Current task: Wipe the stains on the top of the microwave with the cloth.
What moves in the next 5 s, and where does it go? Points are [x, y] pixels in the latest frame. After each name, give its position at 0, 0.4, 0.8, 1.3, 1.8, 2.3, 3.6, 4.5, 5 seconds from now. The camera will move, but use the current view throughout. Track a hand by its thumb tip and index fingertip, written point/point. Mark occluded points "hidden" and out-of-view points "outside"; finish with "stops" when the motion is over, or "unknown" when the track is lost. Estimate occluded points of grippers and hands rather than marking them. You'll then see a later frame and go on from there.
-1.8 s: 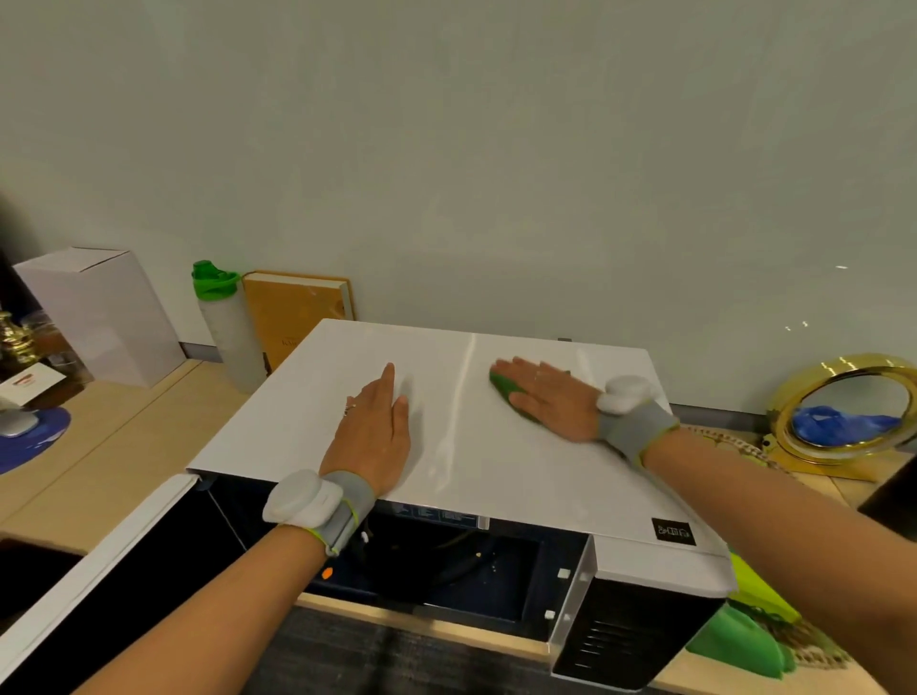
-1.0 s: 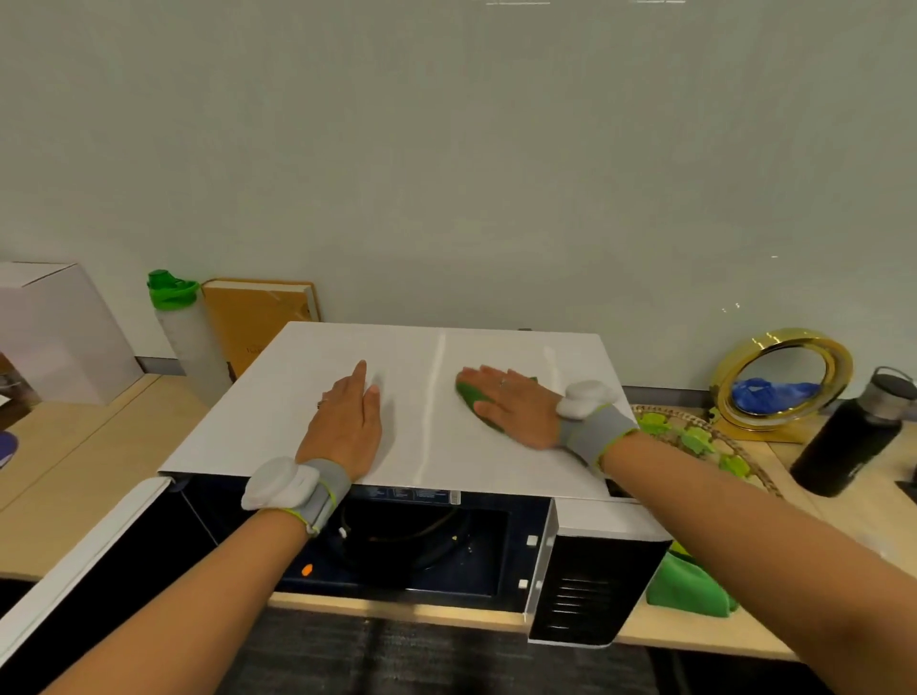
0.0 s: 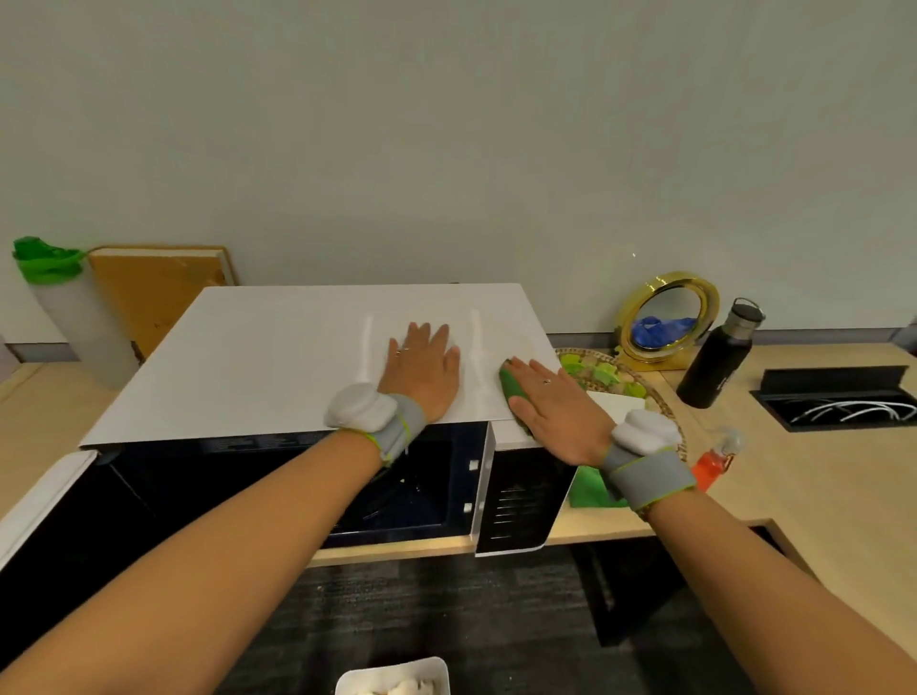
green cleaning cloth: [517, 388] [512, 335] [490, 290] [501, 363] [477, 326] [499, 407] [517, 368] [473, 362] [456, 342]
left hand: [450, 346]/[440, 320] [463, 347]/[449, 319] [449, 343]/[435, 320] [444, 343]/[430, 325] [451, 325]/[434, 317] [448, 326]/[431, 315] [436, 337]/[427, 315] [426, 334]/[416, 311] [417, 336]/[410, 316]
right hand: [511, 397]/[507, 361] [507, 341]/[503, 314] [485, 291]/[484, 274] [496, 381]/[467, 351] [465, 339]/[449, 311] [484, 435]/[453, 389] [509, 381]/[485, 348] [455, 387]/[427, 353] [421, 360]/[403, 329]

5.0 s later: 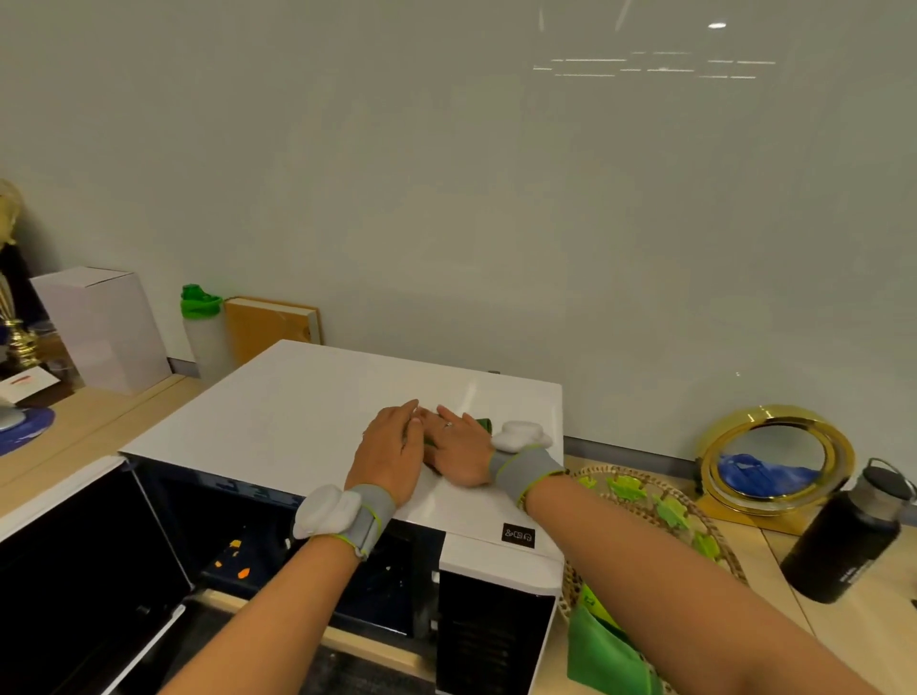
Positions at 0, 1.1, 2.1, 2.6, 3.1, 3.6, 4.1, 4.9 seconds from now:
green cleaning cloth: [458, 434] [354, 371] [337, 355] [282, 355] [294, 398] [287, 421] [258, 394] [268, 334]
left hand: [409, 419]/[415, 397] [233, 378]/[236, 364] [222, 384]/[216, 368] [223, 386]/[218, 368] [267, 377]/[268, 356] [270, 426]/[273, 425] [259, 324]/[251, 328] [236, 267]/[256, 258]
right hand: [413, 444]/[411, 409] [334, 377]/[343, 353] [320, 357]/[330, 339] [262, 358]/[267, 342] [263, 416]/[270, 383] [297, 428]/[303, 413] [261, 390]/[279, 371] [325, 327]/[332, 324]

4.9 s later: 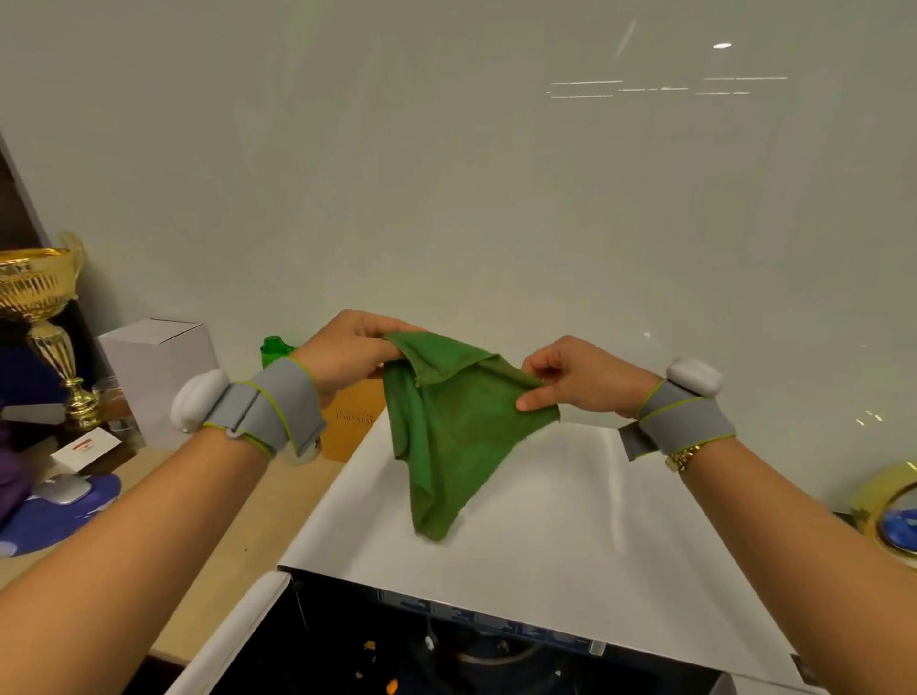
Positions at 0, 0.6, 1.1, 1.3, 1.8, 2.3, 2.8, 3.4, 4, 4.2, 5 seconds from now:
green cleaning cloth: [456, 420] [468, 540] [458, 495] [453, 492] [461, 451] [467, 439] [458, 440] [455, 437] [454, 511] [444, 493] [404, 444]
left hand: [420, 345]/[443, 333] [389, 584]/[395, 583] [411, 509]/[393, 491] [414, 525]/[399, 511] [379, 442]/[360, 441] [401, 401]/[404, 396] [465, 402]/[472, 377] [439, 426]/[445, 373] [471, 502]/[460, 463] [453, 488]/[437, 447] [409, 437]/[390, 410]
right hand: [514, 407]/[521, 403] [553, 577]/[542, 567] [492, 481]/[489, 460] [495, 521]/[490, 491] [530, 408]/[530, 406] [498, 372]/[503, 374] [454, 380]/[454, 381] [466, 408]/[455, 394] [518, 477]/[511, 479] [531, 480]/[524, 483] [539, 547]/[532, 483]

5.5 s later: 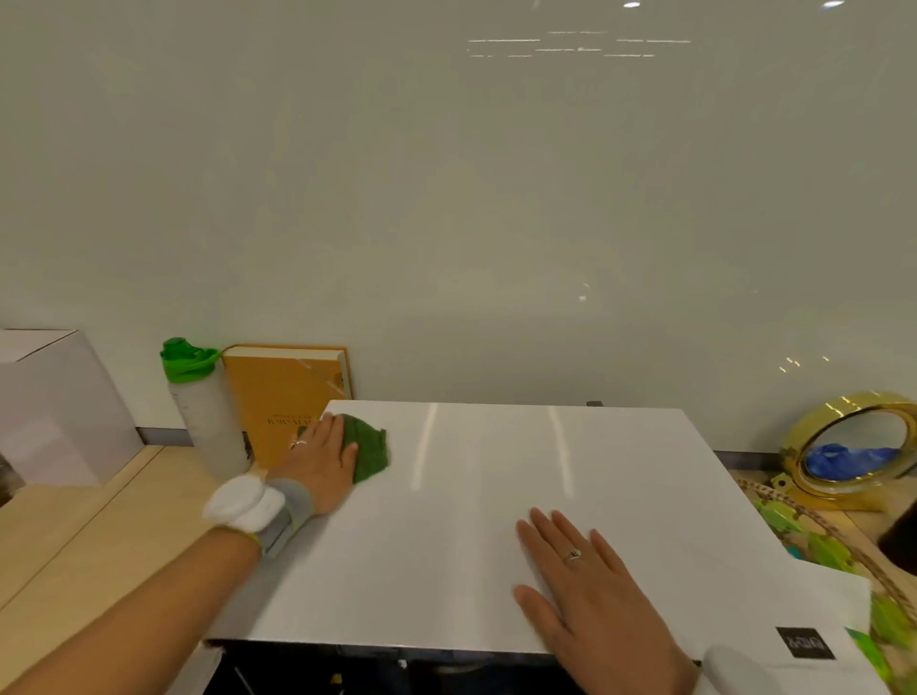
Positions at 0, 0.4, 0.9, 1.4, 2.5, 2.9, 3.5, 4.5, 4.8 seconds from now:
green cleaning cloth: [354, 449] [507, 495] [419, 472] [413, 471] [584, 523] [541, 520] [617, 502] [711, 593] [775, 622]
left hand: [352, 438]/[337, 408] [515, 500]/[511, 445] [431, 473]/[413, 431] [423, 472]/[397, 433] [600, 527]/[562, 474] [555, 525]/[515, 477] [630, 503]/[588, 458] [523, 560]/[489, 507] [516, 559]/[484, 509]
right hand: [518, 566]/[519, 576] [551, 579]/[515, 510] [540, 574]/[518, 518] [568, 577]/[551, 520] [719, 567]/[691, 500] [759, 605]/[728, 575] [782, 583]/[791, 515] [690, 604]/[651, 537] [791, 645]/[710, 546]

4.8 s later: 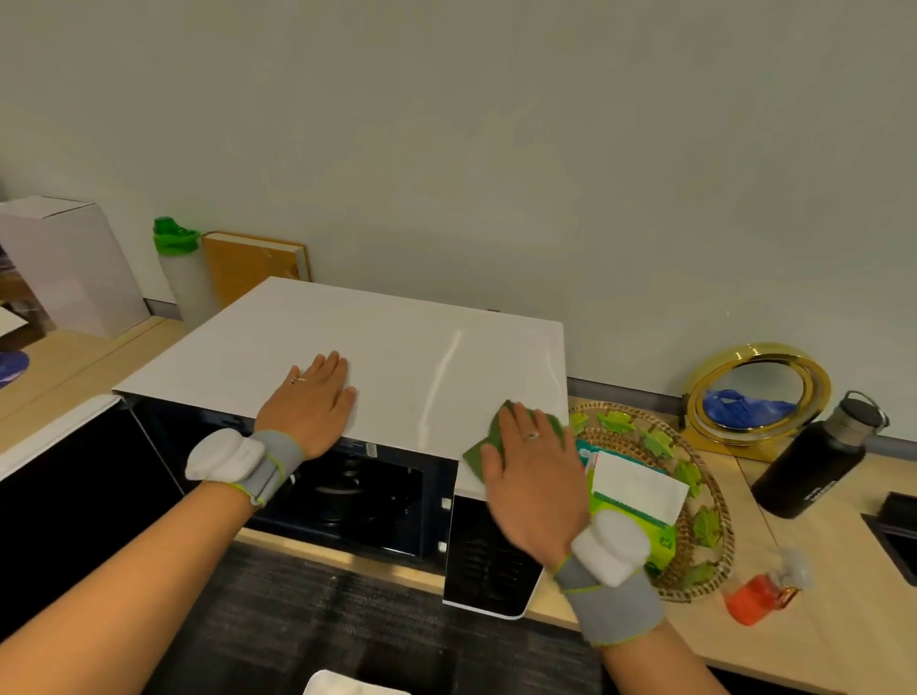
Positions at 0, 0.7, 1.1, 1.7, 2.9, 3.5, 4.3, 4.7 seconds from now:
green cleaning cloth: [509, 443] [501, 419] [515, 376] [534, 361] [547, 347] [544, 333] [495, 348] [480, 342]
left hand: [349, 385]/[343, 354] [346, 379]/[337, 342] [343, 378]/[332, 343] [498, 398]/[487, 363] [500, 391]/[490, 354] [496, 392]/[482, 353] [486, 389]/[469, 349] [350, 372]/[335, 340]
right hand: [491, 442]/[498, 398] [469, 413]/[490, 381] [494, 377]/[508, 347] [524, 361]/[543, 337] [537, 352]/[554, 332] [535, 334]/[553, 319] [488, 350]/[489, 325] [472, 345]/[474, 320]

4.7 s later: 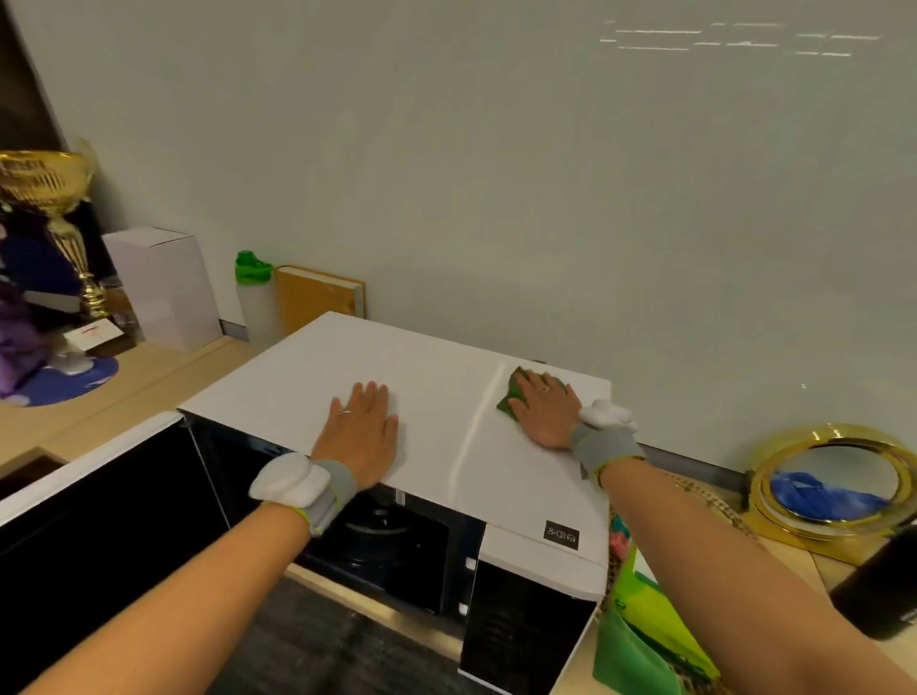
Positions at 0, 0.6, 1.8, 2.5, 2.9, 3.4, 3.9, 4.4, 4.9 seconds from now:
green cleaning cloth: [521, 394] [436, 356] [299, 333] [330, 317] [408, 336] [294, 344] [232, 390] [289, 413] [253, 406]
left hand: [389, 414]/[378, 380] [336, 381]/[328, 354] [254, 361]/[246, 334] [250, 361]/[248, 339] [251, 363]/[248, 344] [203, 354]/[216, 368] [137, 439]/[158, 448] [138, 428]/[163, 423] [140, 430]/[163, 423]
right hand: [512, 397]/[517, 370] [413, 360]/[430, 338] [263, 332]/[279, 318] [325, 311]/[341, 303] [398, 331]/[414, 318] [262, 349]/[278, 329] [209, 405]/[210, 378] [251, 436]/[263, 391] [220, 424]/[233, 383]

